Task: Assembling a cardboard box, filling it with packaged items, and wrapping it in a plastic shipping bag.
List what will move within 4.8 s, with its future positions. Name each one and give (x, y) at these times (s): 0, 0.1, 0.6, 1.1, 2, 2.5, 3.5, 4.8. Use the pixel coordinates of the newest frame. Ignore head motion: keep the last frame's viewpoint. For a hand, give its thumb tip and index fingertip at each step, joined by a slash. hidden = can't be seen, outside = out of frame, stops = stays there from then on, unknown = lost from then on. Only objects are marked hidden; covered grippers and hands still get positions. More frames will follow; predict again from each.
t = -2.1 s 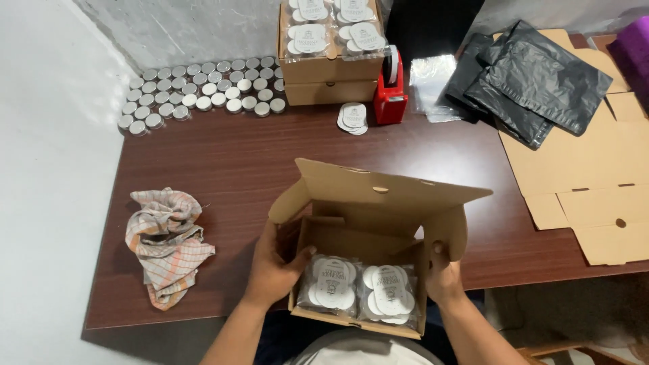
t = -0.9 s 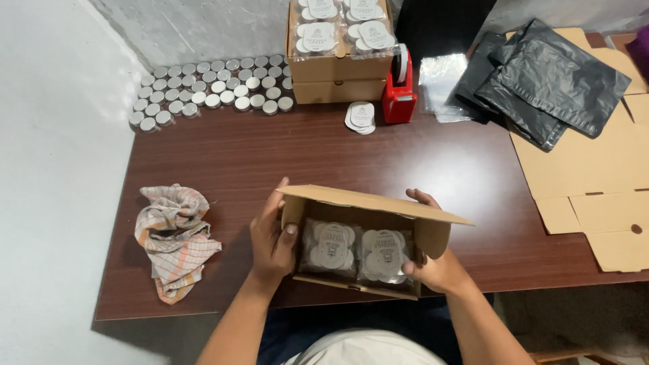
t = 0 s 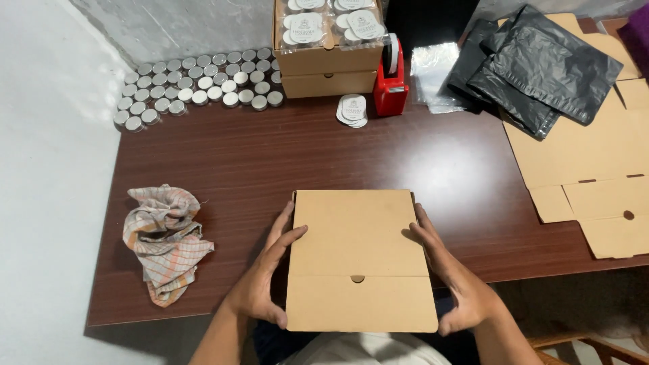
brown cardboard mailer box: (358, 243) (358, 243) (356, 226) (355, 230) (356, 223) (356, 219) (361, 217) (363, 204)
left hand: (288, 328)/(306, 230) (296, 335)/(305, 230) (320, 272)/(303, 213) (325, 301)/(310, 234) (337, 286)/(287, 209) (341, 272)/(288, 200) (344, 281)/(335, 200) (358, 257)/(356, 173)
right hand: (434, 324)/(410, 224) (439, 342)/(410, 226) (393, 260)/(400, 216) (417, 284)/(409, 229) (401, 247)/(415, 198) (401, 234)/(417, 191) (402, 240)/(418, 196) (417, 223)/(418, 183)

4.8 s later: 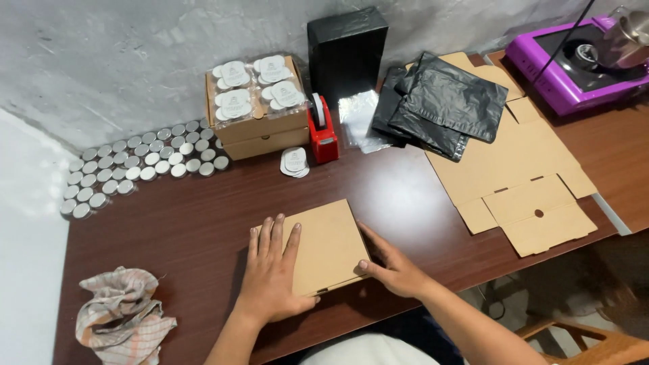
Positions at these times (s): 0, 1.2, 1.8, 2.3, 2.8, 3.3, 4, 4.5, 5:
brown cardboard mailer box: (314, 249) (317, 257) (317, 257) (317, 257) (317, 257) (317, 257) (317, 257) (317, 257) (325, 265)
black plastic shipping bag: (452, 99) (452, 99) (452, 99) (451, 103) (448, 108) (336, 154) (247, 246) (240, 246) (243, 238)
left hand: (318, 300)/(299, 225) (316, 306)/(299, 223) (317, 307)/(300, 223) (323, 312)/(301, 224) (322, 209)/(259, 130) (220, 200)/(225, 205) (323, 269)/(283, 242) (273, 260)/(272, 256) (266, 253)/(266, 251)
right hand: (360, 261)/(358, 222) (361, 247)/(352, 222) (410, 150)/(411, 134) (459, 111)/(459, 108) (524, 101)/(514, 77) (497, 131)/(434, 124) (317, 213)/(331, 223) (370, 291)/(339, 202) (366, 311)/(342, 240)

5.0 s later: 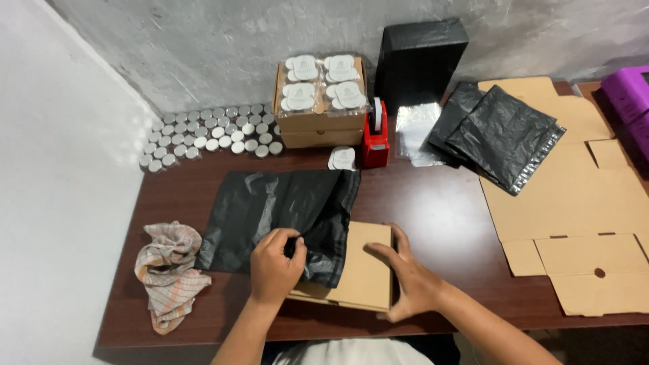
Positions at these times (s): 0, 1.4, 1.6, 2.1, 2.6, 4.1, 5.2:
brown cardboard mailer box: (351, 266) (389, 261) (386, 263) (374, 271) (364, 281) (346, 301) (352, 310)
black plastic shipping bag: (282, 223) (268, 223) (270, 224) (277, 209) (284, 197) (289, 217) (307, 222)
left hand: (299, 241)/(300, 239) (324, 234)/(322, 224) (325, 220)/(324, 218) (333, 227)/(327, 238) (332, 236)/(335, 236) (300, 288)/(292, 272) (311, 310)/(301, 292)
right hand: (382, 320)/(372, 247) (414, 322)/(423, 259) (412, 326)/(419, 262) (391, 334)/(406, 269) (392, 265)/(399, 223) (366, 247)/(358, 235) (368, 279)/(379, 241)

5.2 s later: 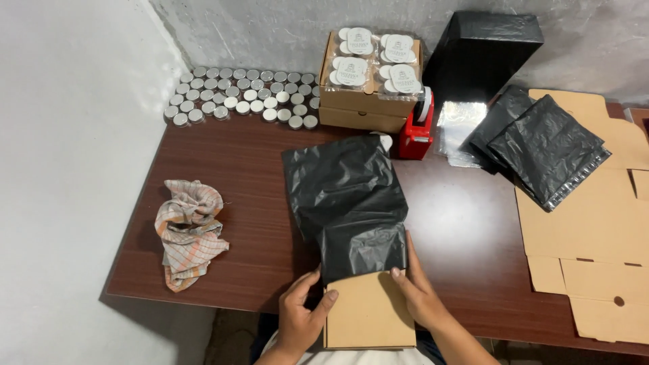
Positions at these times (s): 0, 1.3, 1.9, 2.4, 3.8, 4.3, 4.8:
black plastic shipping bag: (347, 203) (334, 213) (343, 207) (336, 203) (335, 218) (329, 201) (328, 200)
left hand: (332, 291)/(321, 271) (297, 269)/(307, 264) (339, 266)/(343, 265) (318, 281)/(319, 265) (303, 288)/(307, 289) (285, 266)/(292, 259) (278, 226)/(282, 233)
right hand: (395, 270)/(408, 233) (395, 251)/(399, 244) (355, 269)/(357, 267) (359, 274)/(359, 259) (401, 271)/(403, 271) (400, 242)/(397, 245) (387, 204)/(383, 207)

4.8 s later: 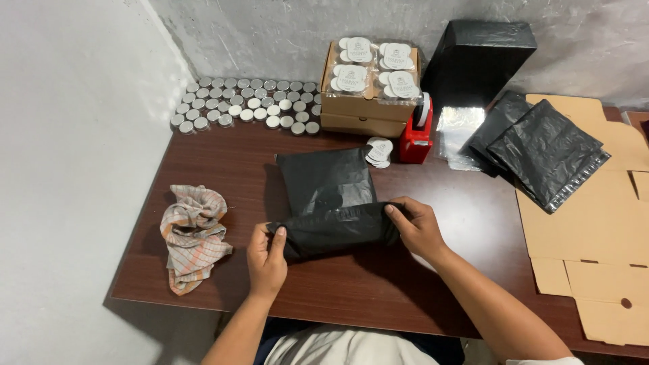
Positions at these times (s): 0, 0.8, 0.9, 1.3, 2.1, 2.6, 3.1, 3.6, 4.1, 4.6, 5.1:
left hand: (281, 229)/(285, 236) (369, 266)/(363, 224) (369, 267)/(362, 222) (360, 261)/(366, 222) (361, 262)/(364, 223) (357, 254)/(364, 223) (351, 256)/(366, 223) (358, 255)/(364, 224) (355, 255)/(363, 225) (342, 253)/(334, 222) (324, 249)/(303, 218)
right hand: (389, 207)/(384, 210) (388, 194)/(394, 212) (389, 196)/(391, 212) (434, 141)/(433, 138) (422, 154)/(418, 165) (413, 162)/(409, 172) (354, 203)/(356, 207) (349, 194)/(347, 200) (330, 186)/(330, 194) (357, 181)/(363, 171) (352, 248)/(352, 217)

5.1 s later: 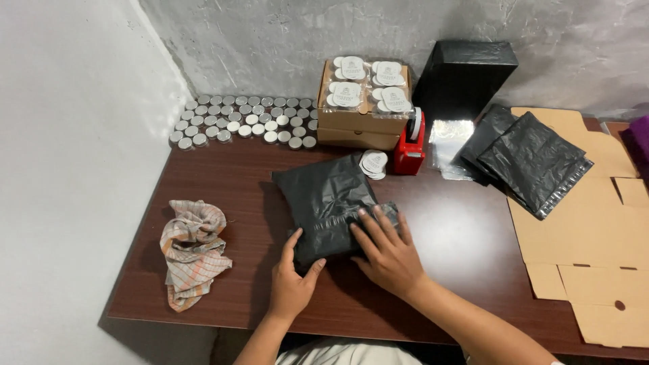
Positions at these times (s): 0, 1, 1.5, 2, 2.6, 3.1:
black plastic shipping bag: (331, 211) (358, 237) (384, 249) (379, 240) stops
left hand: (324, 262)/(303, 231) (305, 245)/(298, 243) (347, 223)/(330, 206) (334, 219)/(314, 201) (361, 269)/(344, 197) (327, 227)/(321, 200)
right hand: (352, 260)/(351, 228) (395, 292)/(374, 285) (450, 211)/(434, 204) (420, 223)/(436, 196) (411, 245)/(428, 196) (456, 209)/(464, 176)

